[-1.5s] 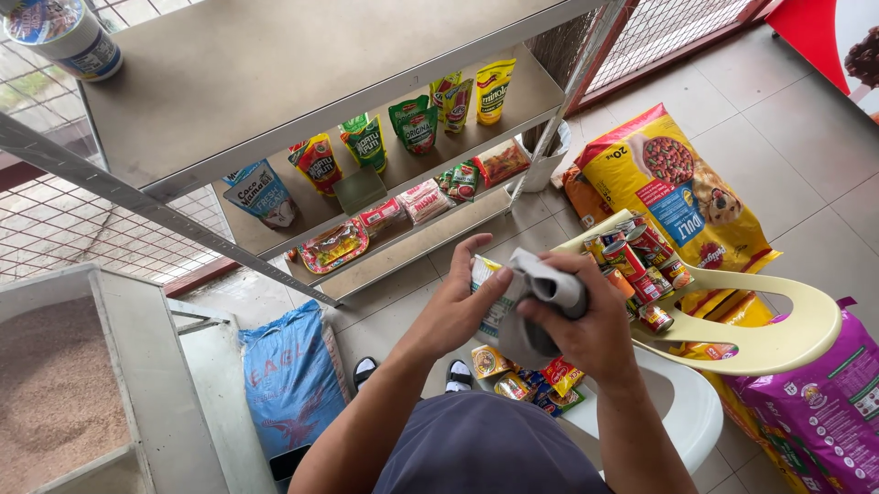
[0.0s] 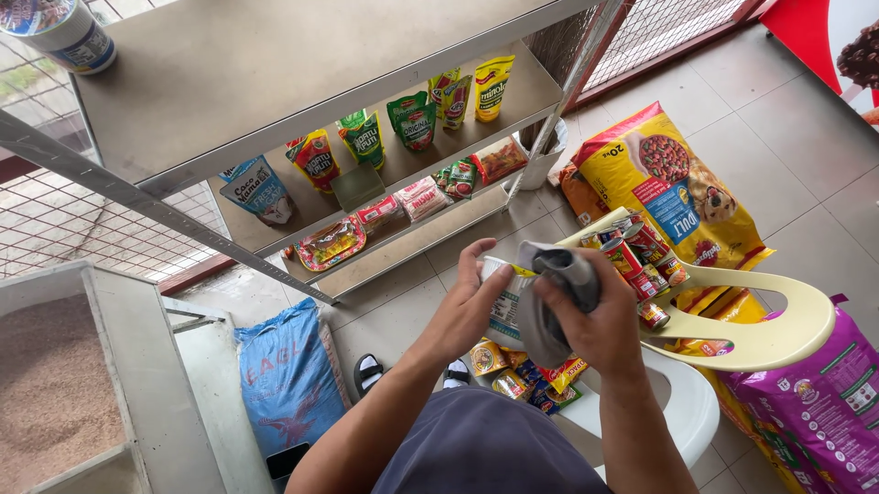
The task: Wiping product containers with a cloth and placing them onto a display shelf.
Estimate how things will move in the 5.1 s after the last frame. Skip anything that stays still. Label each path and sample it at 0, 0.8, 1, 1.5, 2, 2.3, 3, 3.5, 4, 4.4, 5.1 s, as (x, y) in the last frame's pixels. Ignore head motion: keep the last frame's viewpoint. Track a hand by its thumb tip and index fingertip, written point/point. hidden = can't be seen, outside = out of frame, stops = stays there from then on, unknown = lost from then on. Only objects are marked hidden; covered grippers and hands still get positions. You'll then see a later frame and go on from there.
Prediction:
instant noodle cup with blue lid: (505, 302) (511, 307) (508, 298) (506, 303) (476, 284) (461, 291) (485, 283) (501, 254) (508, 263) (491, 273) (485, 274)
grey cloth: (555, 296) (556, 300) (559, 298) (565, 277) (509, 290) (499, 282) (542, 254) (535, 304) (543, 288) (528, 305) (500, 276)
left hand: (504, 269)/(494, 240) (506, 268)/(491, 239) (521, 277)/(495, 239) (498, 268)/(499, 248) (482, 272)/(456, 237) (460, 275)/(447, 238) (512, 333)/(467, 227) (526, 311)/(472, 199) (533, 315)/(479, 200) (518, 321)/(455, 214) (503, 320)/(450, 206)
right hand: (530, 298)/(553, 259) (530, 306)/(557, 264) (541, 300)/(572, 260) (543, 298)/(574, 249) (486, 325)/(512, 247) (476, 315)/(501, 235) (535, 254)/(534, 236) (530, 323)/(519, 289) (542, 310)/(528, 276) (538, 322)/(513, 294) (515, 288)/(497, 254)

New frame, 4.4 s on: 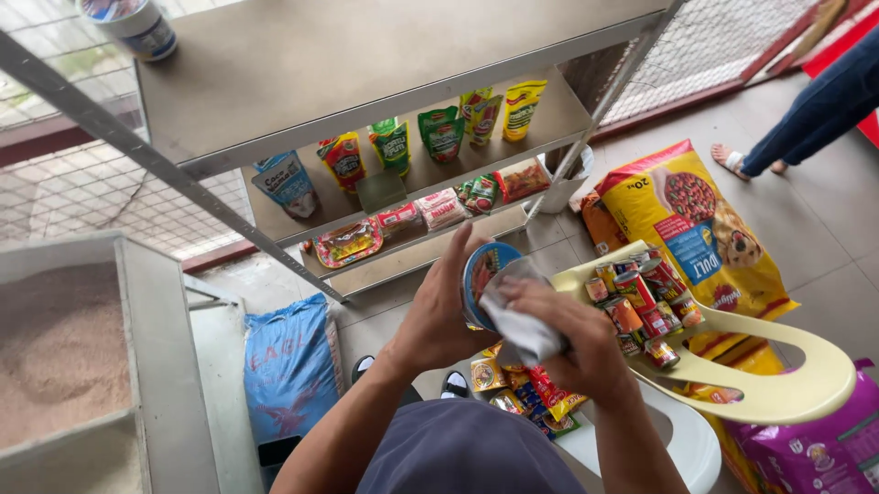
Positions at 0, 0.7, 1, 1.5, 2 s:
instant noodle cup with blue lid: (490, 283) (484, 283) (480, 260) (519, 267) (536, 274)
grey cloth: (522, 318) (498, 287) (547, 301) (551, 296) (574, 332)
left hand: (511, 334)/(463, 221) (497, 331)/(458, 213) (498, 310)/(467, 204) (507, 262)/(530, 261) (555, 323)/(511, 223)
right hand: (531, 337)/(508, 305) (512, 300)/(498, 265) (545, 319)/(535, 289) (508, 308)/(572, 275) (573, 300)/(581, 263)

